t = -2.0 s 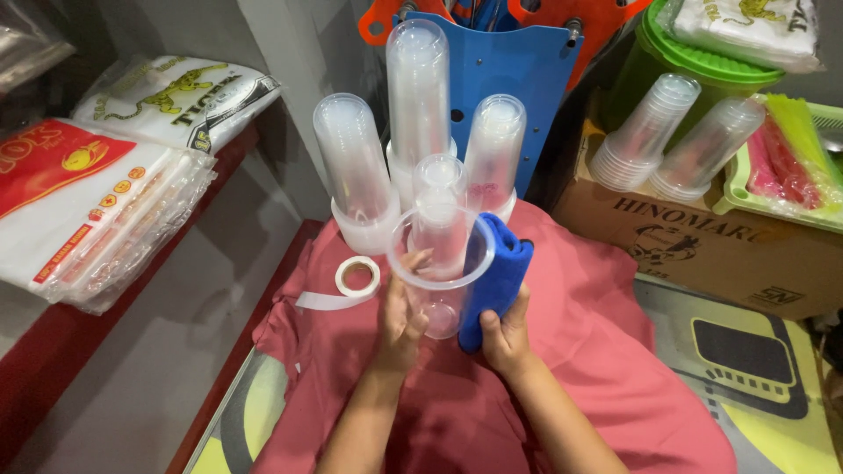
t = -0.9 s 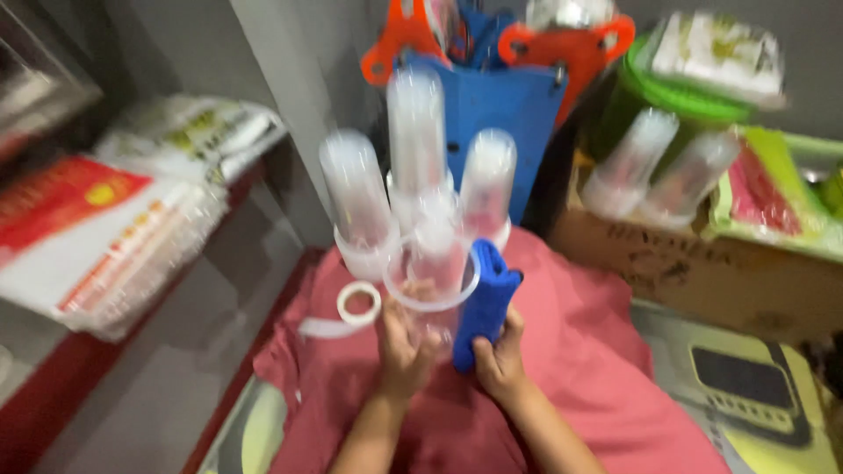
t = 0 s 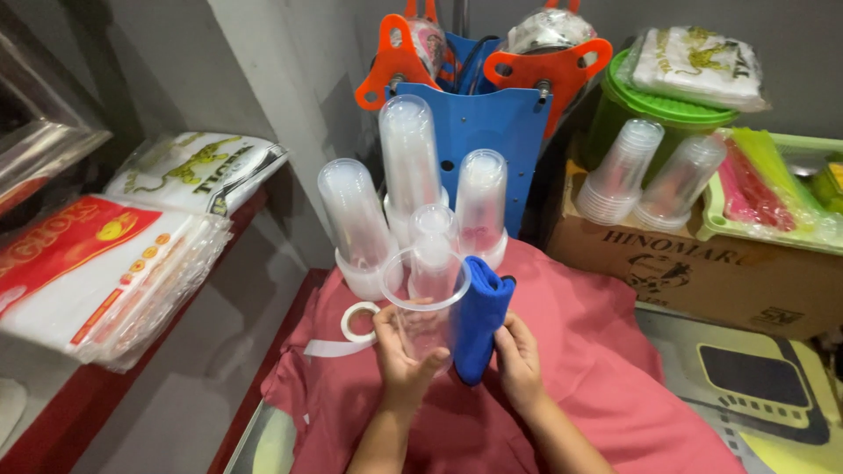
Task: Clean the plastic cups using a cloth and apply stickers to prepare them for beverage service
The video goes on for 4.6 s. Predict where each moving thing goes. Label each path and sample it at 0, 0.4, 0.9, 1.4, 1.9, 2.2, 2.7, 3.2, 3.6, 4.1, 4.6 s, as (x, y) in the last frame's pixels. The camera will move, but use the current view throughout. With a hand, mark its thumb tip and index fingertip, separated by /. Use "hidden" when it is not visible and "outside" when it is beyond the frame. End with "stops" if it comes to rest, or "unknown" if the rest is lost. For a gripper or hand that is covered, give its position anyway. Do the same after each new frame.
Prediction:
clear plastic cup: (425, 307) (430, 313) (424, 313) (441, 322) (433, 316) (417, 313) (413, 308) (437, 320) (357, 359) (390, 402) (354, 387)
folded blue cloth with black trim: (481, 317) (479, 309) (472, 311) (488, 308) (483, 309) (475, 320) (470, 324) (495, 309) (448, 327) (448, 330) (441, 342)
left hand: (444, 355)/(406, 305) (445, 356)/(408, 304) (444, 363)/(405, 295) (446, 372)/(428, 292) (433, 362)/(409, 294) (434, 362)/(393, 304) (425, 352)/(393, 307) (424, 350)/(419, 301) (357, 385)/(346, 325) (363, 408)/(350, 339) (382, 392)/(339, 343)
right hand: (499, 326)/(487, 333) (493, 317)/(489, 318) (483, 340)/(480, 312) (490, 332)/(496, 299) (495, 339)/(492, 301) (484, 357)/(486, 316) (481, 359)/(486, 337) (506, 345)/(512, 312) (473, 343)/(463, 306) (474, 343)/(456, 311) (466, 350)/(440, 326)

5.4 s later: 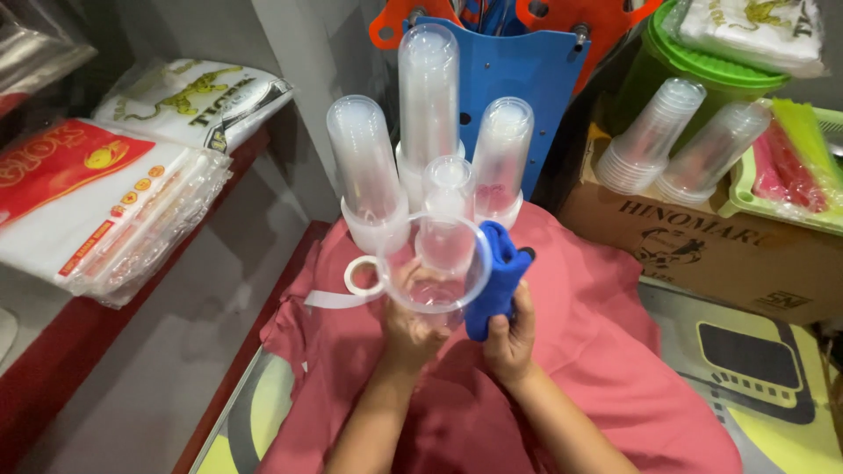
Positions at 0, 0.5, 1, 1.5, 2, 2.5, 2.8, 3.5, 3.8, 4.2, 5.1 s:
clear plastic cup: (435, 273) (458, 277) (461, 277) (461, 264) (455, 274) (467, 277) (470, 281) (470, 309) (479, 295) (457, 295) (453, 285)
folded blue cloth with black trim: (498, 278) (521, 276) (518, 276) (520, 265) (503, 275) (514, 285) (514, 287) (525, 293) (536, 279) (496, 306) (469, 310)
left hand: (447, 344)/(416, 258) (462, 330)/(444, 258) (464, 325)/(447, 256) (469, 312)/(444, 253) (475, 314)/(448, 259) (493, 324)/(458, 265) (490, 327)/(468, 271) (451, 342)/(489, 295) (464, 324)/(461, 264) (489, 329)/(451, 261) (470, 326)/(440, 259)
right hand: (503, 320)/(517, 279) (532, 304)/(565, 252) (532, 288)/(555, 234) (547, 244)/(536, 213) (478, 310)/(479, 253) (480, 295)/(507, 283) (484, 291)/(511, 290) (544, 297)/(507, 283) (530, 275)/(521, 269) (475, 319)/(481, 298) (448, 344)/(455, 289)

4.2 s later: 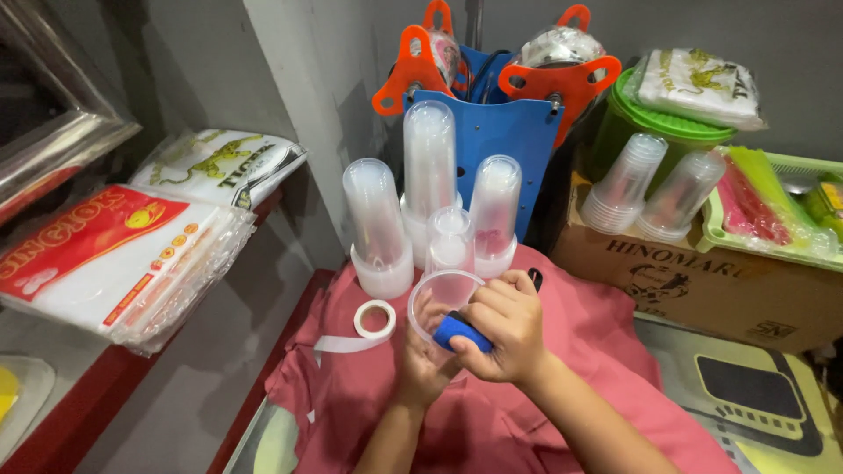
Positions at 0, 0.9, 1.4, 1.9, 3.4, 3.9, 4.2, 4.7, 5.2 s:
clear plastic cup: (443, 323) (436, 313) (441, 323) (446, 324) (426, 321) (466, 336) (423, 327) (391, 337) (425, 336)
folded blue cloth with black trim: (474, 327) (448, 332) (484, 311) (493, 309) (523, 297) (512, 318) (478, 350) (526, 338) (500, 331)
left hand: (473, 353)/(436, 292) (455, 349)/(427, 290) (471, 357)/(425, 288) (475, 367)/(431, 294) (417, 345)/(402, 292) (435, 349)/(434, 288) (393, 339)/(398, 289) (344, 361)/(349, 303) (404, 373)/(387, 297)
right hand: (455, 337)/(462, 321) (433, 363)/(439, 315) (516, 328)/(492, 290) (511, 308)/(508, 282) (523, 312)/(523, 283) (509, 334)/(516, 303) (477, 377)/(475, 341) (506, 357)/(488, 333) (490, 355)/(475, 319)

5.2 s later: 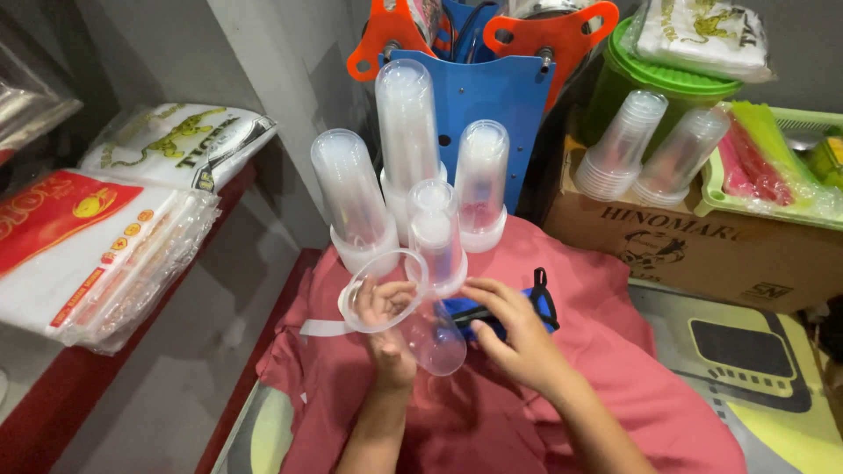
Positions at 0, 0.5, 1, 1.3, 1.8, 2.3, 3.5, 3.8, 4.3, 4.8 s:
clear plastic cup: (404, 313) (405, 305) (410, 305) (391, 313) (410, 288) (397, 282) stops
white roll of stickers: (358, 300) (358, 300) (350, 295) (354, 292) (352, 298) (347, 316) (347, 333) (344, 335) (336, 322) (345, 294)
left hand: (386, 351)/(369, 274) (362, 303)/(358, 284) (360, 320)/(353, 299) (361, 328)/(352, 303) (363, 320)/(359, 310) (355, 335)/(350, 325) (358, 355)/(357, 346) (357, 356)/(358, 347) (348, 340)/(347, 329) (365, 316)/(356, 292)
right hand: (477, 327)/(461, 292) (432, 341)/(434, 285) (421, 350)/(434, 289) (406, 353)/(421, 298) (416, 329)/(438, 281) (441, 333)/(470, 282) (365, 347)/(357, 332) (364, 345)/(356, 332) (456, 331)/(453, 313) (469, 304)/(464, 296)

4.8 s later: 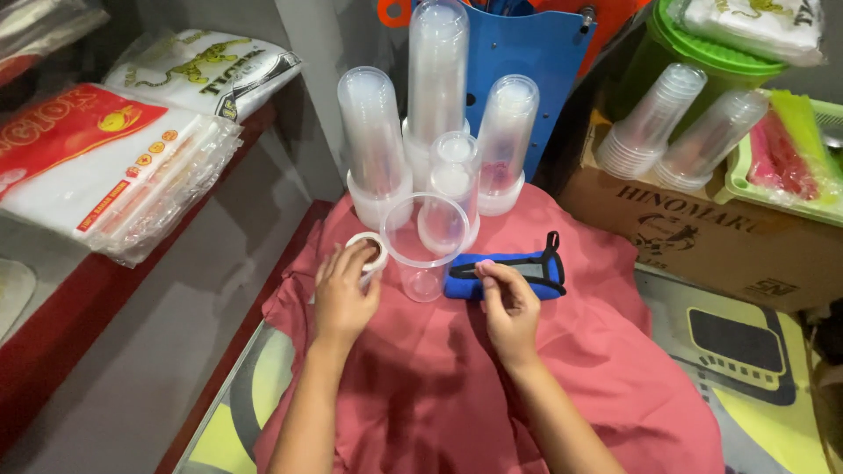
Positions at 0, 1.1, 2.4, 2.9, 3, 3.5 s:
clear plastic cup: (424, 249) (425, 251) (442, 263) stops
small round pink sticker: (483, 269) (497, 268) (457, 277) stops
left hand: (380, 278)/(374, 253) (438, 301)/(391, 233) (433, 309)/(407, 235) stops
right hand: (489, 278)/(485, 269) (499, 273)/(498, 265) (457, 284)/(489, 273) stops

